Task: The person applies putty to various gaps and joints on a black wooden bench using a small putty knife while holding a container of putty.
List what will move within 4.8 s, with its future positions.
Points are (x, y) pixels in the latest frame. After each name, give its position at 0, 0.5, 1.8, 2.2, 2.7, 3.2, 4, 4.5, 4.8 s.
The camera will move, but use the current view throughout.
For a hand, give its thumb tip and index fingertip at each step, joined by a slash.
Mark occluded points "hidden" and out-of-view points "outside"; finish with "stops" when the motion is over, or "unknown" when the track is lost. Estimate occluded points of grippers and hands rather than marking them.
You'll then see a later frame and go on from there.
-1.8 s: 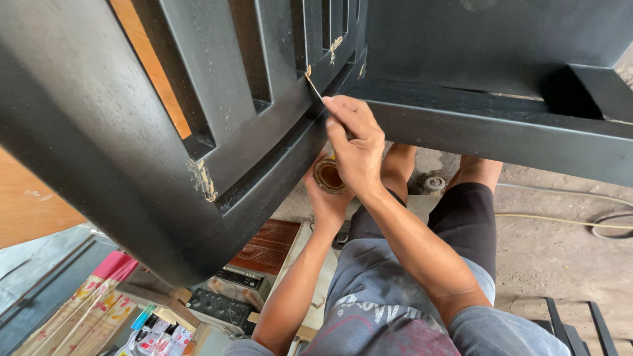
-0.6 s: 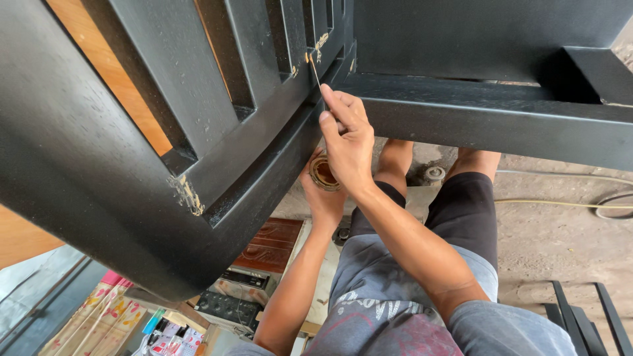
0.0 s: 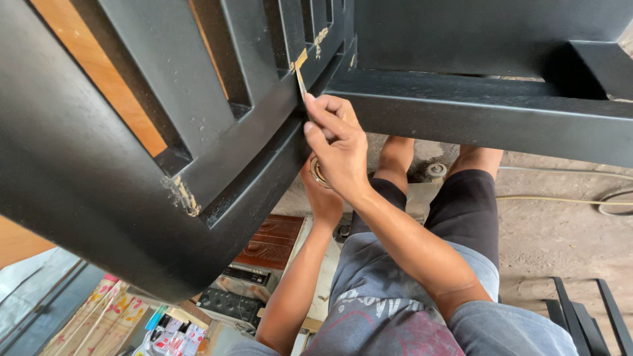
small putty knife: (303, 87) (311, 80) (313, 70) (297, 108) (256, 133) (239, 128) (237, 134) (232, 140) (237, 134)
small open can of putty: (319, 171) (324, 173) (326, 173) (323, 174) (321, 183) stops
left hand: (347, 164)/(335, 147) (350, 174)/(316, 155) (354, 172)/(312, 154) (350, 179)/(309, 159) (354, 183)/(311, 163) (345, 181)/(310, 167) (348, 185)/(311, 168) stops
right hand: (311, 125)/(309, 97) (315, 123)/(313, 94) (323, 108)/(319, 78) (315, 138)/(305, 115) (285, 151)/(270, 139) (265, 157)/(245, 142) (275, 154)/(248, 141) (276, 157)/(246, 144) (278, 152)/(251, 141)

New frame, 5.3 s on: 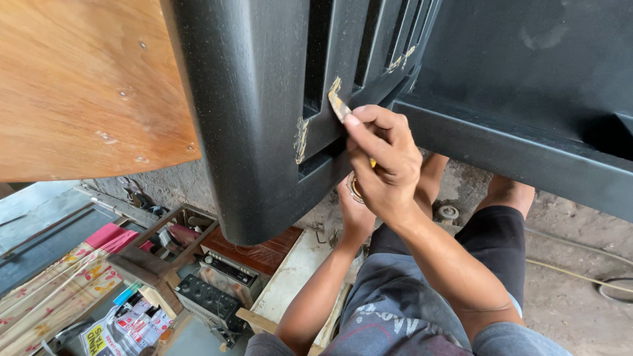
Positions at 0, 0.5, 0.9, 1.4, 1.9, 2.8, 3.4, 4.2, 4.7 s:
small putty knife: (340, 108) (346, 101) (366, 49) (364, 47) (352, 52) (348, 80) (347, 75) (620, 222) outside
small open can of putty: (357, 188) (361, 186) (366, 184) (367, 183) (366, 185) (365, 185) (367, 187) (422, 252) (459, 320)
left hand: (387, 189)/(354, 162) (389, 191)/(356, 166) (390, 192)/(356, 166) (391, 190)/(359, 166) (391, 192)/(357, 167) (390, 192)/(357, 167) (392, 193)/(357, 167) (457, 265)/(406, 226) (506, 346)/(445, 300)
right hand: (355, 138)/(350, 118) (366, 134)/(358, 113) (382, 97)/(380, 69) (371, 89)/(366, 63) (371, 92)/(366, 65) (365, 110)/(359, 90) (373, 108)/(364, 86) (625, 264)/outside outside

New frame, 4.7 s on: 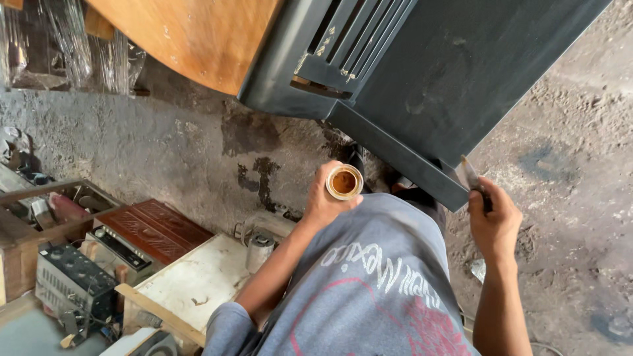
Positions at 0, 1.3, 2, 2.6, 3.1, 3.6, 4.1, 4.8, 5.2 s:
small putty knife: (472, 179) (316, 164) (347, 170) (396, 118) (363, 121) (337, 138) (335, 142) (337, 121) (336, 117)
small open can of putty: (344, 182) (308, 145) (321, 154) (342, 133) (343, 135) (327, 144) (328, 145) (303, 135) (296, 129)
left hand: (362, 202)/(340, 166) (313, 161)/(305, 122) (325, 169)/(326, 134) (350, 147)/(343, 114) (346, 148)/(344, 117) (329, 158)/(331, 126) (330, 160)/(335, 129) (306, 150)/(318, 118) (300, 150)/(314, 113)
right hand: (474, 192)/(479, 180) (332, 195)/(318, 169) (358, 185)/(360, 168) (410, 132)/(406, 116) (375, 134)/(372, 122) (341, 158)/(343, 142) (340, 162)/(342, 146) (339, 140)/(341, 130) (334, 137)/(337, 125)

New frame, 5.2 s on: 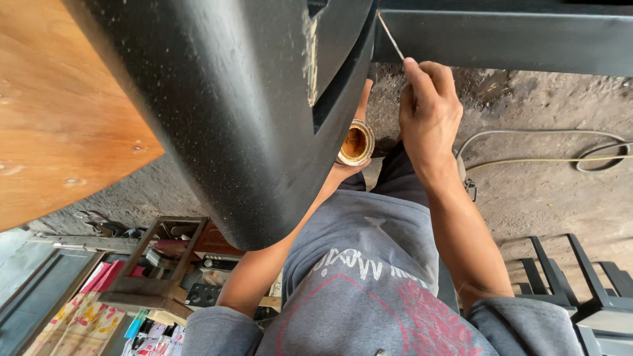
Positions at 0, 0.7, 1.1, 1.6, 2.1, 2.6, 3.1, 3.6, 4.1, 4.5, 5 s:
small putty knife: (395, 44) (395, 47) (392, 49) (384, 63) (389, 46) (384, 59) (383, 72) (390, 59) (387, 64) (390, 52) (413, 46)
small open can of putty: (354, 143) (358, 141) (359, 140) (357, 135) (355, 127) (356, 127) (357, 128) (354, 131) (355, 127) (355, 127) (364, 122)
left hand: (380, 170)/(372, 94) (378, 171)/(371, 100) (370, 175)/(361, 104) (347, 181)/(329, 111) (336, 184)/(315, 118) (334, 186)/(311, 121) (334, 188)/(309, 126) (332, 190)/(307, 130) (331, 188)/(305, 129) (332, 186)/(306, 129) (360, 168)/(332, 114)
right hand: (411, 84)/(410, 62) (398, 89)/(397, 65) (397, 91)/(396, 67) (388, 103)/(385, 80) (389, 93)/(389, 73) (389, 99)/(386, 78) (392, 104)/(387, 83) (404, 96)/(398, 73) (391, 112)/(391, 84) (394, 100)/(393, 72) (435, 86)/(426, 62)

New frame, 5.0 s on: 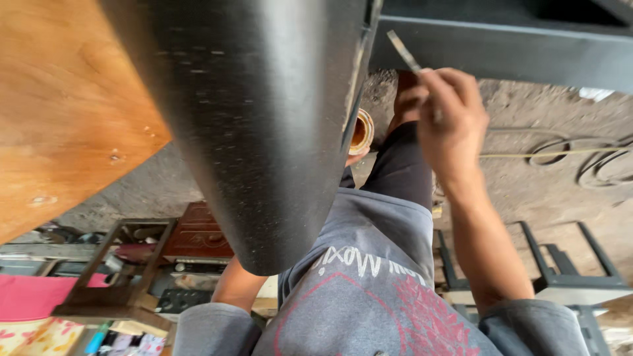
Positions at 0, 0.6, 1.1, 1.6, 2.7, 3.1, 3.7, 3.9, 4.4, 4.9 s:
small putty knife: (408, 57) outside outside outside outside outside (468, 82) (467, 83) (483, 99) (499, 67)
small open can of putty: (361, 132) (403, 117) (416, 103) (415, 101) (424, 106) (425, 95) (433, 90) (436, 92) (430, 101) (458, 80)
left hand: (356, 176)/(329, 124) (423, 135)/(387, 90) (437, 119)/(394, 78) (437, 117)/(392, 74) (444, 122)/(405, 80) (445, 111)/(404, 70) (452, 105)/(415, 59) (454, 109)/(422, 61) (449, 113)/(410, 70) (477, 96)/(434, 45)
right hand: (427, 97)/(420, 73) outside outside outside outside outside (513, 107)/(492, 77) (511, 108)/(492, 78) (518, 107)/(513, 91) (544, 89)/(519, 56)

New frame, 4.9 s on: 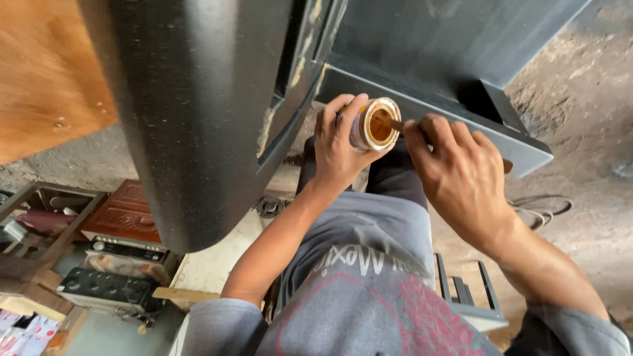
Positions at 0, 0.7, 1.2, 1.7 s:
small putty knife: (396, 125) (414, 78) (354, 53) (349, 53)
small open can of putty: (376, 125) (362, 127) (356, 134) (355, 131)
left hand: (389, 139)/(361, 93) (382, 142)/(343, 103) (375, 149)/(340, 111) (375, 146)/(339, 108)
right hand: (421, 148)/(408, 120) (437, 94)/(433, 74) (379, 61)/(365, 50) (375, 65)/(359, 54)

